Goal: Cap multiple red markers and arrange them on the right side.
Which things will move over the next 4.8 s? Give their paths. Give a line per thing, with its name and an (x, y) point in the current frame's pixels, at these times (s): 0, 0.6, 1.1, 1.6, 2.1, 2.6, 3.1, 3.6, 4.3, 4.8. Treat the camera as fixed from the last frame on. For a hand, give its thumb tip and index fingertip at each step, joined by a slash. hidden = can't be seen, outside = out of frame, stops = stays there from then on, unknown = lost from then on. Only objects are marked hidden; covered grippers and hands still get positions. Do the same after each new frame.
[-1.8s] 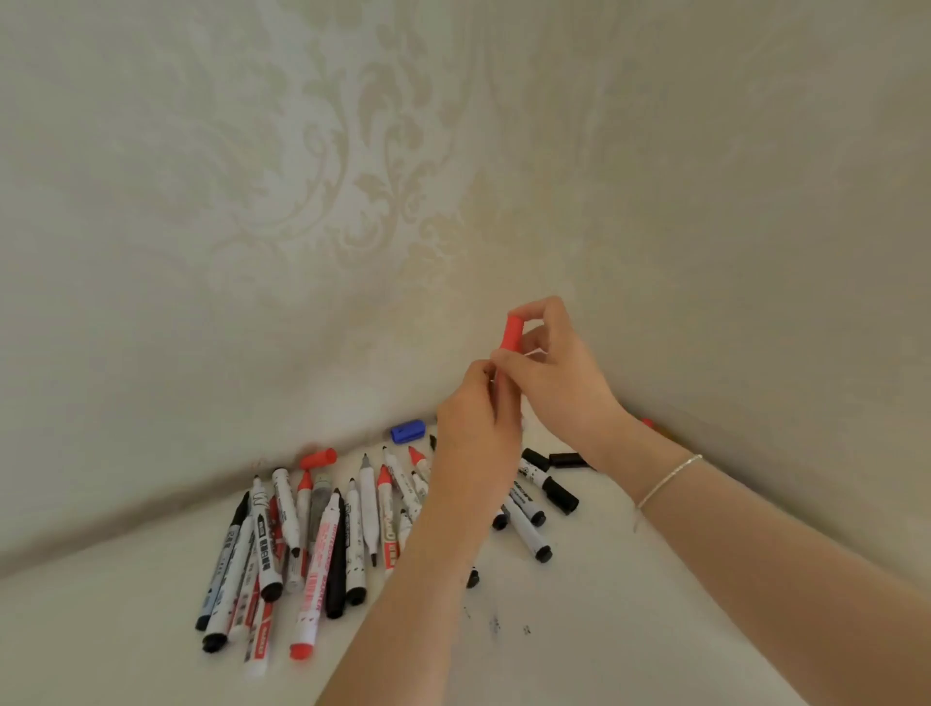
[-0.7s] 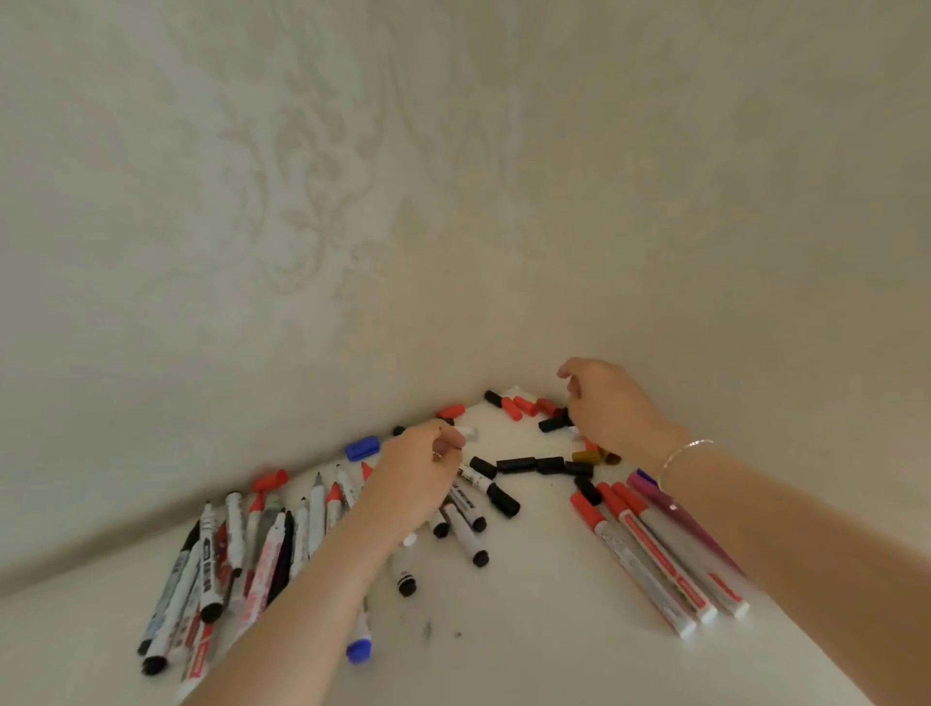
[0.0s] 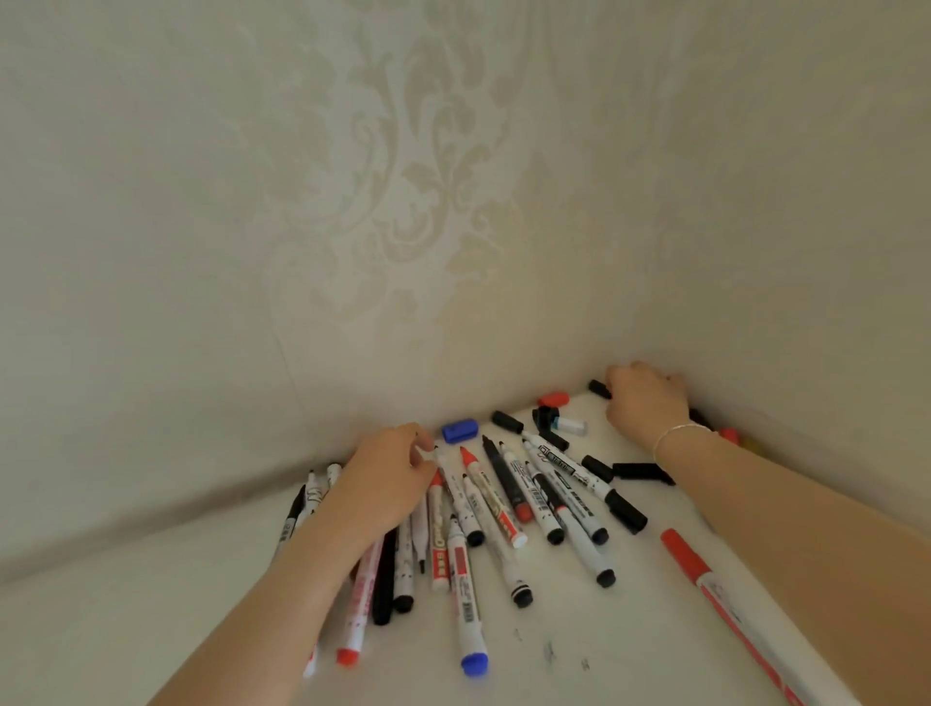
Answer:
white marker with red tip and label: (493, 498) (502, 507) (528, 388) (524, 390) (538, 399) (618, 415) (793, 567) (872, 609) (924, 637) (901, 618)
red marker cap: (592, 390) (534, 370) (561, 328) (539, 355) (556, 360) (615, 322) (715, 465) hidden hidden hidden
white marker with red cap and stripe: (732, 619) (732, 619) (732, 619) (732, 619) (732, 619) (732, 619) (724, 614) (822, 621) (857, 631) (845, 614)
left hand: (433, 456)/(439, 441) (494, 450)/(474, 461) (539, 387)/(527, 389) (541, 367)/(538, 378) (554, 367)/(570, 383) (591, 460)/(585, 488) (720, 560)/(695, 539) (812, 600)/(816, 585) (889, 597)/(839, 608) (598, 430)/(597, 395)
right hand: (625, 394)/(616, 385) (544, 354)/(559, 345) (567, 307)/(573, 302) (539, 335)/(540, 328) (551, 347)/(567, 347) (602, 337)/(600, 318) (717, 491)/(703, 457) (783, 521)/(763, 492) (819, 558)/(811, 538) (681, 406)/(649, 361)

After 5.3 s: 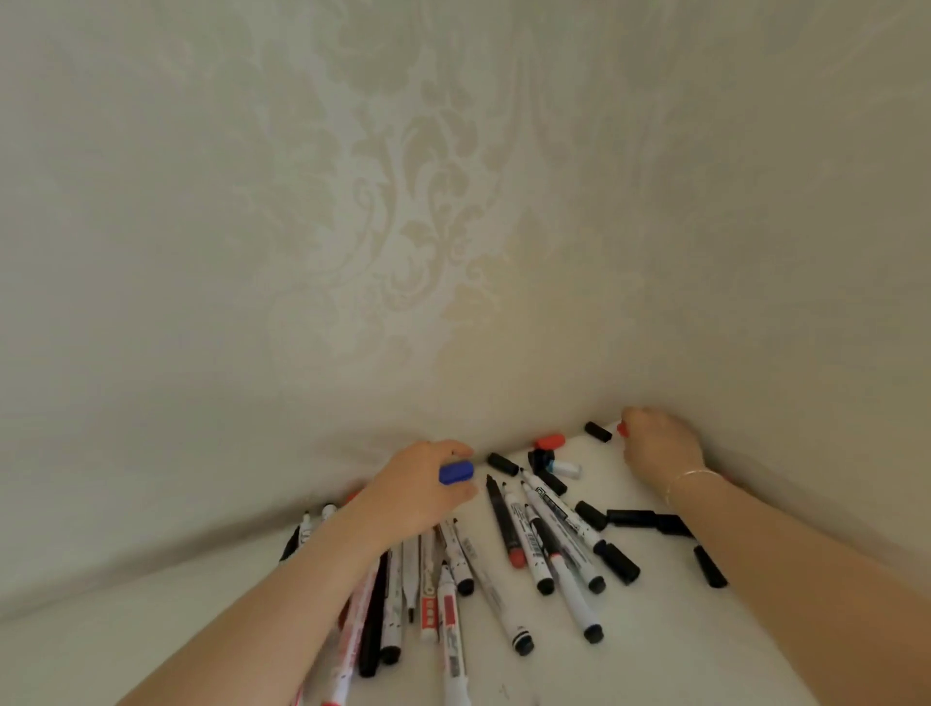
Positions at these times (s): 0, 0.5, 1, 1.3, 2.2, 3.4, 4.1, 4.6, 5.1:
white marker with red tip and lettering: (428, 582) (428, 582) (428, 582) (424, 585) (429, 446) (489, 440) outside outside hidden
red marker cap: (623, 428) (489, 416) (465, 448) (478, 433) (489, 393) (514, 384) (815, 533) (808, 556) hidden
left hand: (479, 483)/(479, 444) (390, 514)/(394, 516) (435, 518)/(423, 515) (462, 498)/(444, 510) (483, 416)/(489, 420) (506, 408)/(514, 407) (611, 525)/(621, 513) (623, 530)/(640, 525) (794, 647)/(820, 639)
right hand: (637, 430)/(628, 425) (491, 428)/(471, 402) (465, 441)/(461, 439) (482, 424)/(480, 423) (492, 391)/(498, 374) (490, 403)/(491, 404) (846, 559)/(820, 525) (833, 558)/(807, 526) (717, 475)/(714, 469)

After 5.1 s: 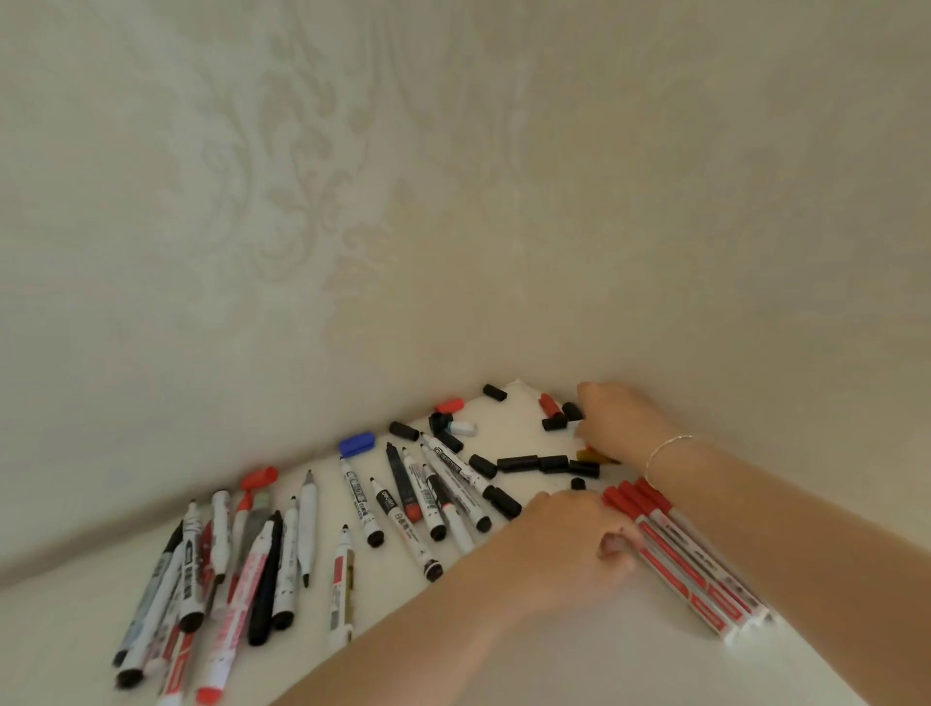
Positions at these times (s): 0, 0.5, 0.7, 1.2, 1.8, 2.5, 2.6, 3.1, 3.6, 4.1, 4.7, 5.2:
white marker with pink print and red end: (237, 611) (237, 611) (237, 611) (237, 611) (237, 611) (221, 621) (238, 588) (265, 542) (290, 512) (319, 488) (289, 552) (311, 551)
red marker cap: hidden hidden hidden (574, 427) (406, 411) (353, 436) (341, 433) (333, 438) (342, 430) (360, 433) (385, 439) (323, 472)
left hand: (631, 543)/(653, 535) (554, 496)/(579, 493) (540, 498)/(566, 498) (515, 479)/(540, 482) (332, 478)/(351, 466) (287, 526)/(275, 487) (297, 498)/(285, 475) (324, 467)/(319, 438) (327, 443)/(346, 473) (347, 455)/(365, 458) (307, 507)/(282, 526) (198, 520)/(206, 521)
right hand: (587, 417)/(586, 412) (581, 417)/(580, 400) (579, 416)/(579, 402) (578, 412)/(580, 410) (399, 426)/(396, 420) (344, 455)/(341, 440) (330, 443)/(339, 417) (322, 442)/(331, 421) (329, 440)/(325, 420) (355, 422)/(352, 418) (379, 429)/(385, 416) (315, 458)/(318, 442)

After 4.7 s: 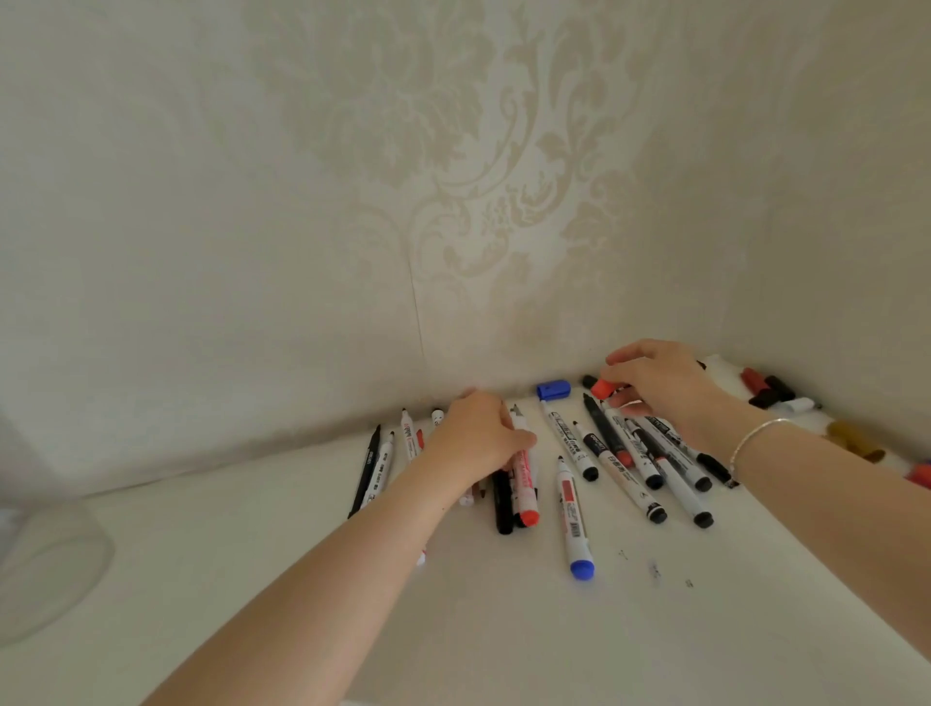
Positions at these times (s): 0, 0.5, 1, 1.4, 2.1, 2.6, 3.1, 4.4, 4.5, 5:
red marker cap: (604, 386) (551, 404) (488, 415) (476, 416) (485, 412) (507, 363) (508, 375) outside outside (927, 496)
white marker with red tip and label: (424, 525) (424, 525) (424, 525) (424, 525) (417, 521) (460, 440) (479, 411) outside outside outside
white marker with black label and end: (422, 464) (422, 464) (427, 467) (390, 487) hidden hidden hidden (370, 481) stops
left hand: (535, 432)/(516, 442) (448, 423)/(453, 426) (435, 445)/(408, 443) (404, 448)/(391, 452) (441, 452)/(425, 454) (489, 402)/(477, 407) (501, 381)/(494, 394) (746, 429)/(761, 429) (754, 421)/(774, 425) (681, 370)/(690, 364)
right hand: (603, 375)/(605, 364) (547, 390)/(552, 376) (479, 402)/(486, 386) (470, 401)/(476, 386) (479, 399)/(484, 384) (510, 354)/(515, 344) (504, 367)/(505, 354) outside/(924, 400) outside (884, 417)/(859, 399)

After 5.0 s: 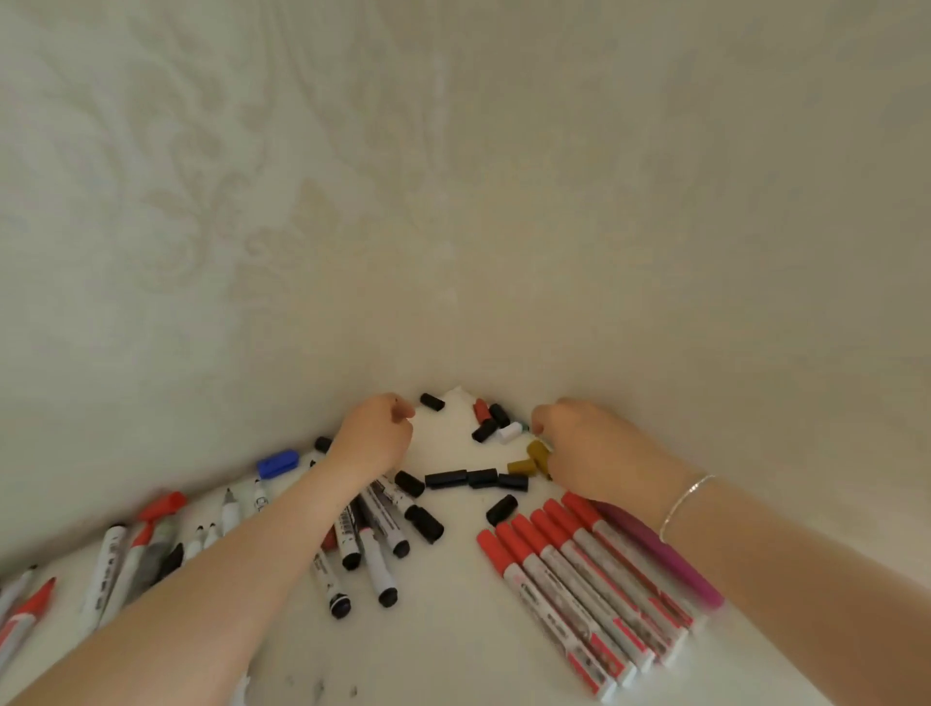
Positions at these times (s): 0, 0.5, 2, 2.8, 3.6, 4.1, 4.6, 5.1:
black marker with red end: (311, 497) (311, 497) (311, 497) (311, 497) (326, 503) (306, 407) (289, 382) (268, 401)
dark red marker cap: (482, 410) hidden hidden (314, 451) (375, 429) (407, 353) (375, 316) (342, 353)

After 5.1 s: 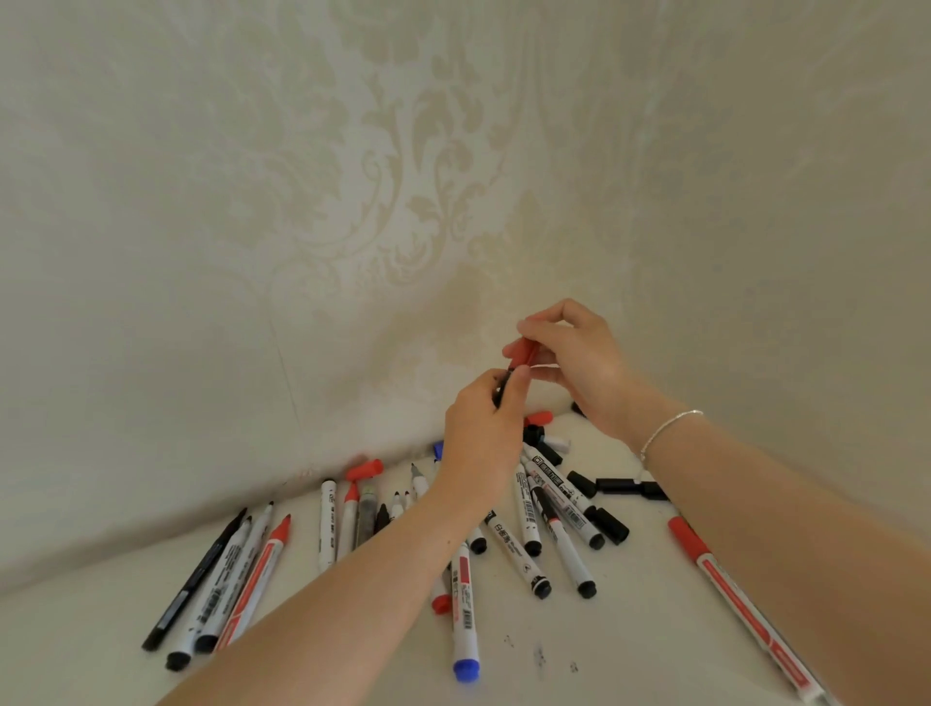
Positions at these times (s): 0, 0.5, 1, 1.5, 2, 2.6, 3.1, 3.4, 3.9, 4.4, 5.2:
black marker with red end: (503, 386) (527, 436) (784, 581) (823, 621) hidden hidden hidden hidden hidden hidden hidden
dark red marker cap: (524, 352) (541, 365) (730, 522) hidden hidden hidden hidden hidden hidden hidden hidden
slim white marker with red tip: (348, 520) (348, 520) (348, 520) (348, 520) (348, 520) (348, 520) (348, 520) (348, 520) (337, 553) (390, 451) (412, 438)
red marker cap: (538, 418) (538, 418) (538, 418) (538, 418) (538, 418) (538, 390) (419, 433) (413, 446) (399, 438) (440, 387) (438, 407)
left hand: (526, 361)/(540, 381) (531, 381)/(543, 430) (531, 433)/(531, 435) (569, 461)/(572, 461) (496, 470)/(509, 467) (359, 469)/(380, 467) (343, 529)/(322, 525) (322, 542)/(313, 552) (343, 512)/(328, 534) (395, 440)/(390, 446) (432, 419)/(439, 431)
right hand: (523, 330)/(526, 327) (529, 374)/(532, 355) (718, 520)/(696, 499) (734, 530)/(724, 519) (582, 422)/(552, 401) (547, 389)/(537, 384) (410, 429)/(419, 423) (404, 443)/(413, 438) (392, 441)/(399, 436) (457, 382)/(445, 378) (440, 389)/(445, 385)

